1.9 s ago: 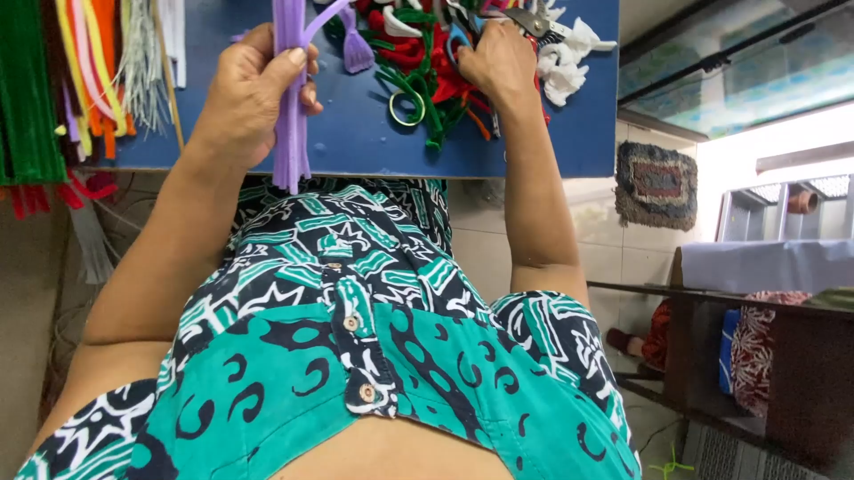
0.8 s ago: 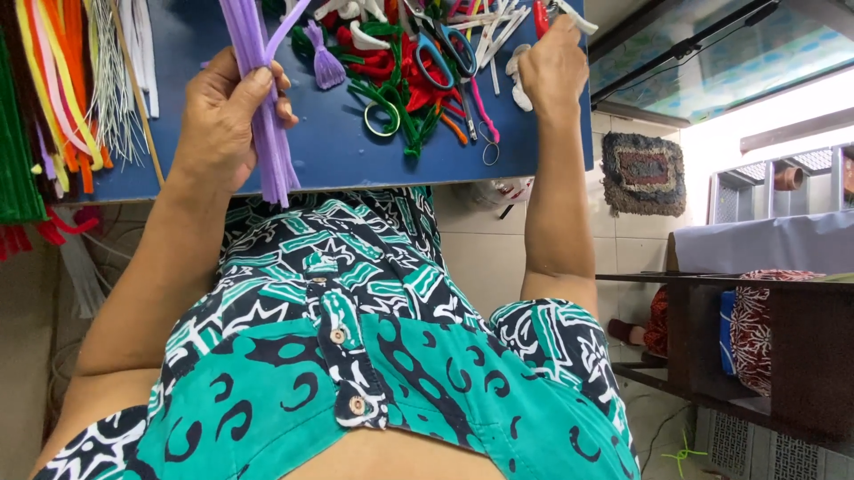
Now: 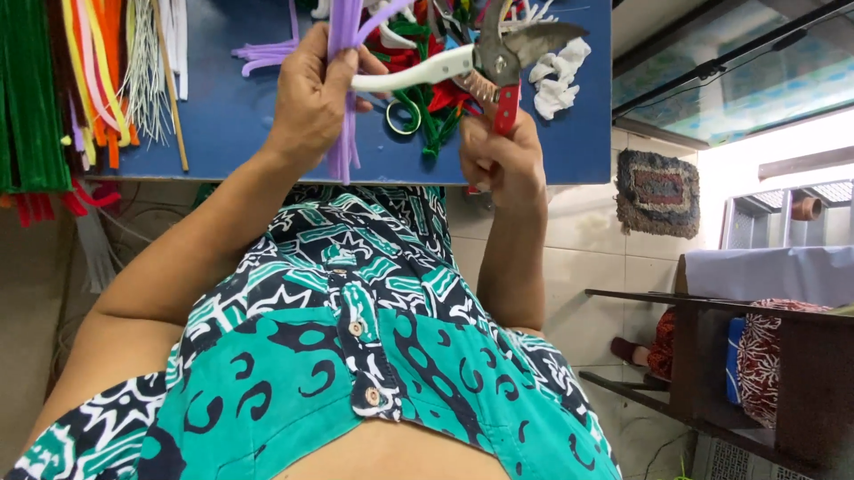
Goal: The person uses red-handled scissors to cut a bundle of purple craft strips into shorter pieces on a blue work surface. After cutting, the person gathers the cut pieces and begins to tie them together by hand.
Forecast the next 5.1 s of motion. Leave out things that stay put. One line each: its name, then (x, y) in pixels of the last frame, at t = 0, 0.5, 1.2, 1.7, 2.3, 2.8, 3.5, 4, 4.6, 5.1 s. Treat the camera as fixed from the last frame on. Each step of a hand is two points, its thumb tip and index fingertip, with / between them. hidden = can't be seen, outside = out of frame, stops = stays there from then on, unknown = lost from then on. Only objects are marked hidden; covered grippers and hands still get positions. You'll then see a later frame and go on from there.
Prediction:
bundle of purple pipe cleaners: (343, 83) (334, 79) (318, 80) (325, 90) (317, 72) (314, 66) (296, 61) stops
red and white handled shears: (488, 67) (467, 53) (398, 85) (390, 82) (378, 66) (371, 57) (374, 54) (376, 55) (383, 59) (384, 51)
left hand: (359, 50)/(370, 45) (348, 42)/(360, 45) (331, 22)/(347, 29) (348, 38)/(357, 46) (345, 28)/(343, 38) (343, 15)/(338, 30) (304, 2)/(327, 20) (310, 10)/(325, 21) stops
right hand: (469, 142)/(458, 72) (428, 127)/(393, 46) (390, 136)/(386, 88) (395, 123)/(395, 70) (383, 106)/(380, 59) (375, 92)/(383, 70) (384, 100)/(389, 66) (392, 97)/(395, 59) (394, 99)/(394, 55) (394, 92)/(396, 43)

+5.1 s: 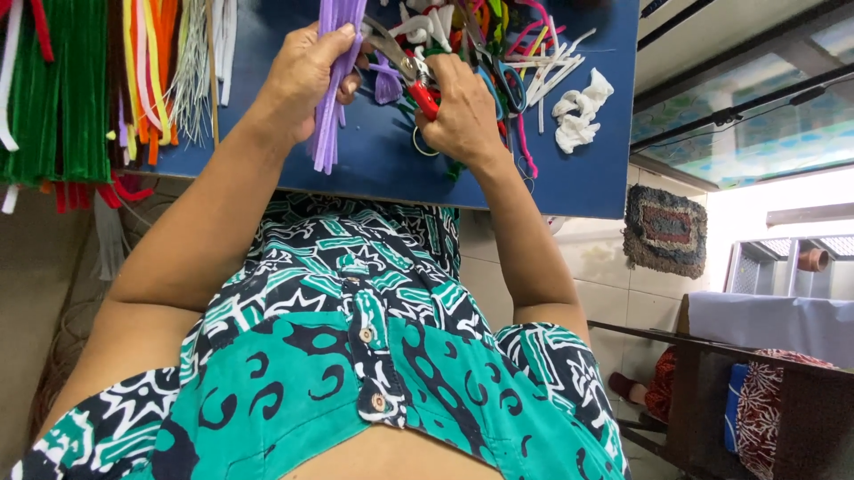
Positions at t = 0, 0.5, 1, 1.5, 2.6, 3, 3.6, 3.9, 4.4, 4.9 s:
bundle of purple pipe cleaners: (332, 80) (331, 83) (328, 80) (329, 84) (336, 82) (334, 84) (331, 81) (328, 77) (313, 63) (300, 58)
red and white handled shears: (416, 75) (419, 71) (422, 68) (419, 68) (412, 81) (412, 90) (401, 84) (405, 72) (411, 55) (412, 39)
left hand: (351, 28)/(360, 45) (352, 32)/(362, 47) (345, 28)/(361, 45) (350, 32)/(359, 52) (365, 47)/(364, 59) (376, 55)/(369, 68) (376, 49)/(365, 61) (362, 34)/(367, 52) (335, 8)/(345, 17) (329, 8)/(334, 5)
right hand: (421, 113)/(428, 68) (425, 107)/(436, 62) (429, 102)/(439, 55) (422, 98)/(439, 47) (420, 116)/(419, 61) (413, 128)/(412, 80) (403, 123)/(415, 101) (404, 118)/(419, 89) (419, 100)/(427, 45) (425, 81)/(425, 16)

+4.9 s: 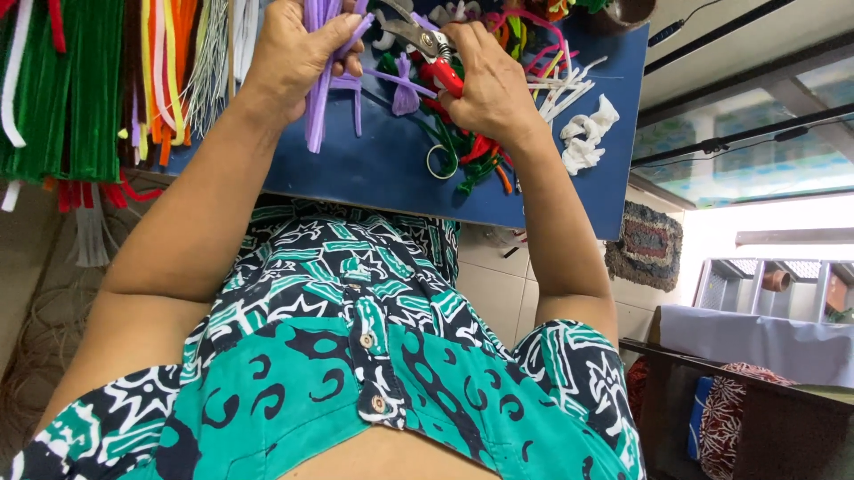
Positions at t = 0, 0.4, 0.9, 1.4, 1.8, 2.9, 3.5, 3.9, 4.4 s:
bundle of purple pipe cleaners: (322, 64) (325, 70) (329, 75) (329, 72) (336, 71) (337, 78) stops
red and white handled shears: (432, 51) (423, 54) (420, 63) (416, 64) (429, 59) (428, 72) (429, 75) (428, 79) (427, 83)
left hand: (357, 16)/(360, 12) (369, 24)/(367, 20) (380, 35)/(377, 43) (383, 31)/(374, 41) (368, 19)/(382, 30) (373, 34)/(371, 32) (367, 21)/(370, 24) (371, 25)/(376, 31) (378, 35)/(370, 36)
right hand: (441, 93)/(447, 29) (428, 98)/(428, 44) (428, 103)/(422, 58) (423, 96)/(432, 74) (430, 107)/(435, 78) (431, 117)/(429, 70) (431, 122)/(430, 76) (432, 124)/(430, 83) (430, 125)/(428, 85)

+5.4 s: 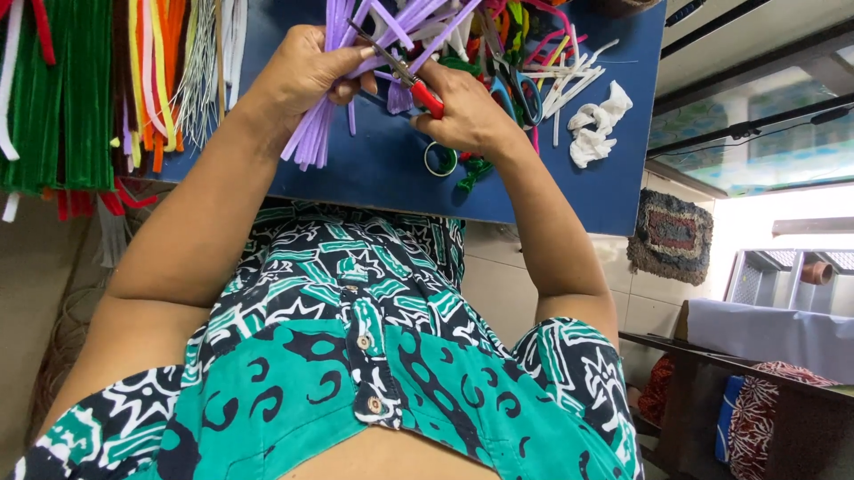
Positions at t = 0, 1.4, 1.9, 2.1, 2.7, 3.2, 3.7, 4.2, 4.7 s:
left hand: (374, 49)/(378, 57) (372, 55)/(377, 62) (374, 56)/(377, 72) (378, 51)/(376, 61) (357, 23)/(378, 52) (359, 39)/(373, 52) (375, 58)/(391, 64) (369, 46)/(380, 61) (373, 57)/(392, 71)
right hand: (415, 123)/(407, 74) (402, 131)/(395, 82) (406, 145)/(393, 72) (404, 140)/(399, 95) (421, 140)/(412, 85) (421, 131)/(410, 78) (421, 131)/(405, 79) (420, 134)/(413, 81) (424, 136)/(410, 73)

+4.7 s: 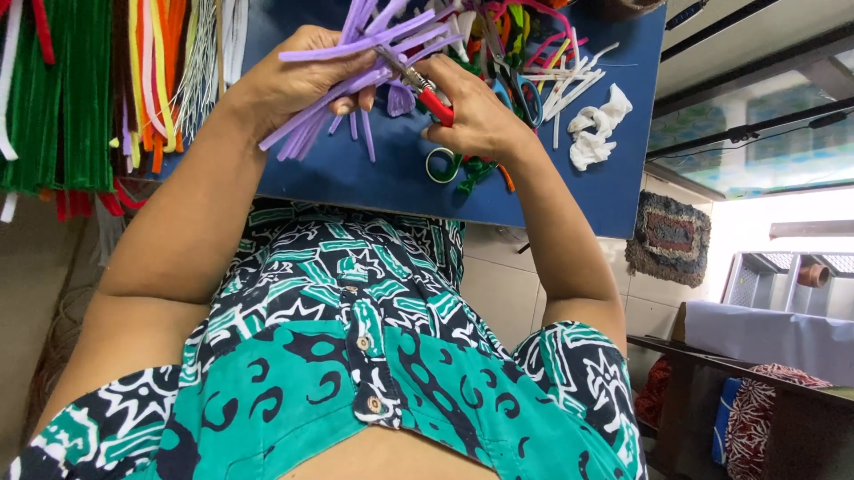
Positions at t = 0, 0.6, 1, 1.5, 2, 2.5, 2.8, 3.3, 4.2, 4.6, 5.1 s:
bundle of purple pipe cleaners: (331, 91) (322, 66) (290, 65) (307, 77) (301, 76) (317, 91) (316, 94) (317, 105) (322, 104) (320, 95) (310, 90)
red and white handled shears: (419, 85) (450, 65) (458, 54) (442, 75) (434, 76) (416, 87) (419, 85) (412, 92) (409, 97) (408, 86) (415, 79)
left hand: (374, 56)/(393, 71) (346, 24)/(356, 42) outside/(340, 25) (348, 23)/(365, 37) (347, 33)/(355, 47) (354, 52)/(373, 77) (359, 53)/(381, 76) (373, 74)/(380, 109) (369, 62)/(381, 92) (378, 47)/(386, 82) (361, 40)/(370, 82)
right hand: (424, 136)/(411, 72) (449, 116)/(458, 91) (459, 106)/(478, 85) (463, 121)/(460, 76) (445, 137)/(437, 103) (427, 141)/(401, 62) (431, 139)/(405, 62) (431, 137)/(404, 73) (412, 145)/(395, 83) (403, 132)/(401, 86) (413, 135)/(403, 74)

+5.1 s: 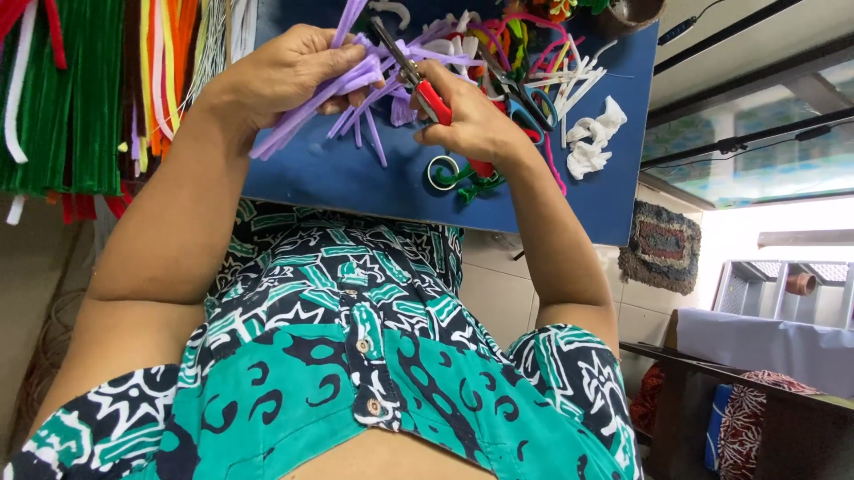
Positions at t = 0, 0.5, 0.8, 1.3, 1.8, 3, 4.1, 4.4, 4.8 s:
bundle of purple pipe cleaners: (318, 96) (317, 122) (313, 122) (308, 118) (278, 92) (310, 102) (286, 83) (307, 82) (314, 89)
red and white handled shears: (419, 87) (406, 95) (406, 99) (401, 94) (428, 123) (586, 108) stops
loose short purple pipe cleaner pieces: (379, 93) (379, 93) (379, 93) (379, 93) (379, 93) (413, 85) (367, 75) (365, 67) (354, 76)
left hand: (369, 49)/(376, 90) (383, 84)/(383, 127) (382, 82)/(378, 131) (374, 77)/(367, 124) (318, 38)/(328, 84) (404, 101)/(358, 49) (321, 23)/(299, 1) (326, 18)/outside (314, 48)/(301, 15)
right hand: (417, 142)/(407, 82) (411, 149)/(391, 79) (414, 153)/(398, 91) (403, 146)/(399, 102) (447, 169)/(394, 87) (577, 86)/(616, 83) unknown

